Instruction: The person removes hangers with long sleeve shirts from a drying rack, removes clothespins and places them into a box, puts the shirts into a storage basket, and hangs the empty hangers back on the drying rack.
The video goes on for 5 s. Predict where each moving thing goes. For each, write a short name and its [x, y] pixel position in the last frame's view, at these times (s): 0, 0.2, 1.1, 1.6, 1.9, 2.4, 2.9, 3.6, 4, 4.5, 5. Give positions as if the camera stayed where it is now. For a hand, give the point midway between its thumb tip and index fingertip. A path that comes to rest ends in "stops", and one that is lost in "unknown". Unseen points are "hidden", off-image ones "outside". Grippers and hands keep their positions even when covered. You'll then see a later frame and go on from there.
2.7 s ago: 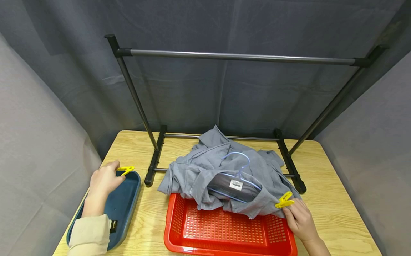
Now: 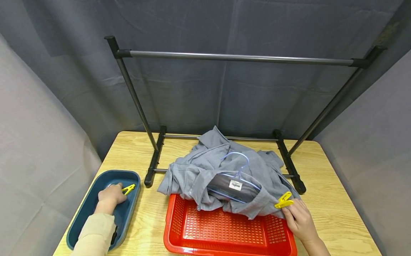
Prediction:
left hand: [131, 189] [131, 189] [134, 173] [162, 157] [190, 164] [227, 178] [257, 189] [280, 189] [284, 192] [288, 196] [292, 196]

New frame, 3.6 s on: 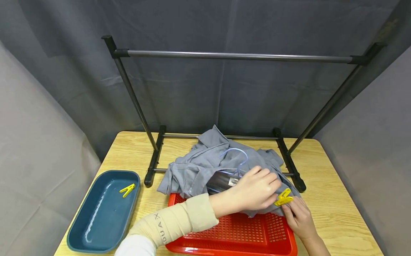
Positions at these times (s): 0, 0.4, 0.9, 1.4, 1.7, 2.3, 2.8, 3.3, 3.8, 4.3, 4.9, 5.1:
yellow clothespin: [284, 198] [284, 198] [286, 196] [286, 196] [286, 197] [286, 197] [286, 197] [285, 191] [280, 193] [270, 194] [249, 191] [241, 188]
gray long sleeve shirt: [223, 172] [224, 172] [223, 172] [224, 172] [224, 172] [224, 172] [224, 172] [224, 172] [224, 172] [222, 170] [222, 161] [225, 160]
left hand: [280, 187] [284, 190] [288, 194] [292, 194] [292, 196] [292, 196] [291, 196] [290, 191] [286, 191] [275, 191] [255, 187] [247, 185]

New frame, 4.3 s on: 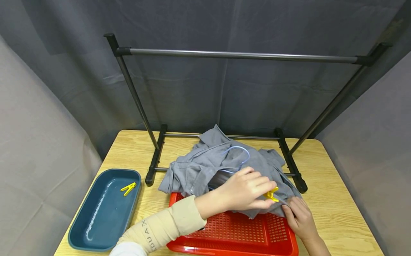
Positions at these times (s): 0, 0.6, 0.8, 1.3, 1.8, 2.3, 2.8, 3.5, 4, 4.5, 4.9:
yellow clothespin: [272, 194] [251, 191] [242, 187] [216, 179] [192, 171] [154, 163] [122, 173] [105, 198] [105, 209] [108, 211] [110, 213]
gray long sleeve shirt: [223, 170] [223, 161] [226, 160] [228, 172] stops
left hand: [277, 191] [257, 186] [249, 184] [223, 177] [199, 170] [161, 162] [132, 172] [115, 195] [116, 202] unknown

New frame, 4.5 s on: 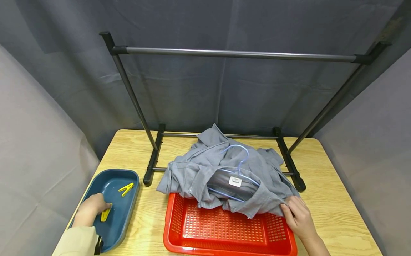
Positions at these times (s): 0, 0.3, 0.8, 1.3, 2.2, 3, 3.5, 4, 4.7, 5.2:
right hand: [287, 204] [287, 204] [287, 204] [287, 204] [287, 204] [287, 204] [287, 204] [287, 204] [286, 203] [272, 191]

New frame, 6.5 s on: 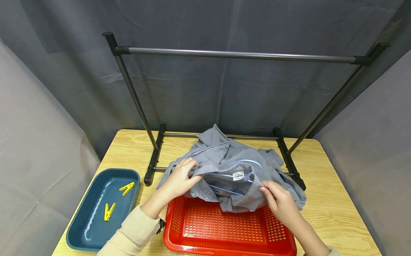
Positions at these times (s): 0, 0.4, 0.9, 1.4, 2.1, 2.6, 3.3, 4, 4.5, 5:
light blue wire hanger: [244, 178] [247, 176] [245, 174] [245, 173] [247, 171] [251, 172] [249, 168] [249, 167] [249, 167] [244, 163]
left hand: [207, 171] [196, 165] [185, 156] [185, 157] [185, 157] [185, 155] [194, 168] [188, 152] [188, 151] [180, 147]
right hand: [264, 186] [270, 185] [268, 184] [268, 184] [271, 180] [272, 180] stops

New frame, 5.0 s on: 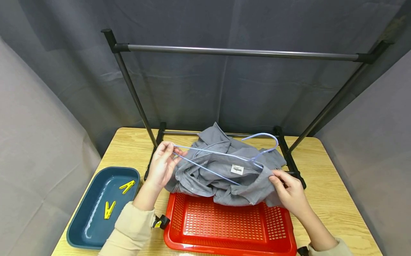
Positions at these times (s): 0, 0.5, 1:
light blue wire hanger: [244, 161] [230, 153] hidden
left hand: [180, 145] [167, 139] unknown

